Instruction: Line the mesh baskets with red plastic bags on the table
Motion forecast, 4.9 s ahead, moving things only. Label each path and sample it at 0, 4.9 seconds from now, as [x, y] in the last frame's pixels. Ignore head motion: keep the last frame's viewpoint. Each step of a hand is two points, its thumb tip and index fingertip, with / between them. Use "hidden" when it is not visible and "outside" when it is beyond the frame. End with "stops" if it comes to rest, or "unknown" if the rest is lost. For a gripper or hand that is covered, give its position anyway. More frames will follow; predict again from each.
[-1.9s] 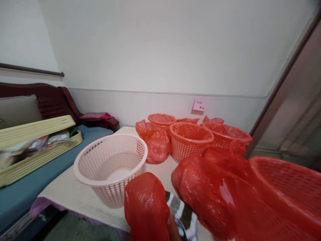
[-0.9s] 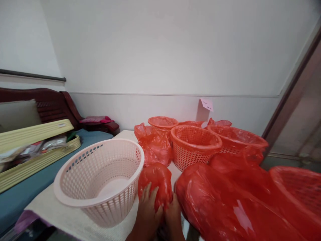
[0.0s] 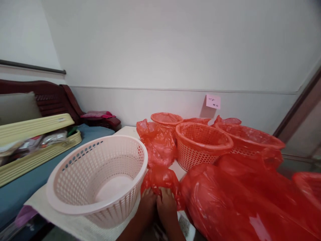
crumpled red plastic bag: [161, 185] [159, 191]
loose red plastic bag: [158, 143] [62, 111]
left hand: [160, 199]/[162, 193] [63, 109]/[51, 101]
right hand: [162, 197]/[159, 190] [157, 197]/[155, 196]

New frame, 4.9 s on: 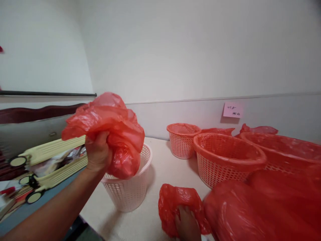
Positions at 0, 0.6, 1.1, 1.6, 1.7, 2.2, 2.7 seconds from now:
loose red plastic bag: [111, 133] hidden hidden [129, 161] [129, 161] [132, 160] [126, 163]

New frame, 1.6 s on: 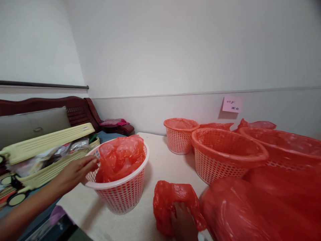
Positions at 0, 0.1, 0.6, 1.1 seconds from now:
left hand: [100, 164]/[101, 166] [96, 158]/[98, 159] [135, 167]/[138, 161] [116, 152]/[118, 150]

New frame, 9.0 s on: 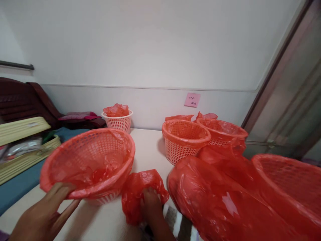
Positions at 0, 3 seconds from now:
pale pink mesh basket: [94, 169] [98, 175]
red plastic liner bag: [91, 163] [97, 158]
left hand: [75, 201]/[77, 189] [51, 163]/[41, 168]
right hand: [146, 199]/[143, 195] [139, 200]/[133, 198]

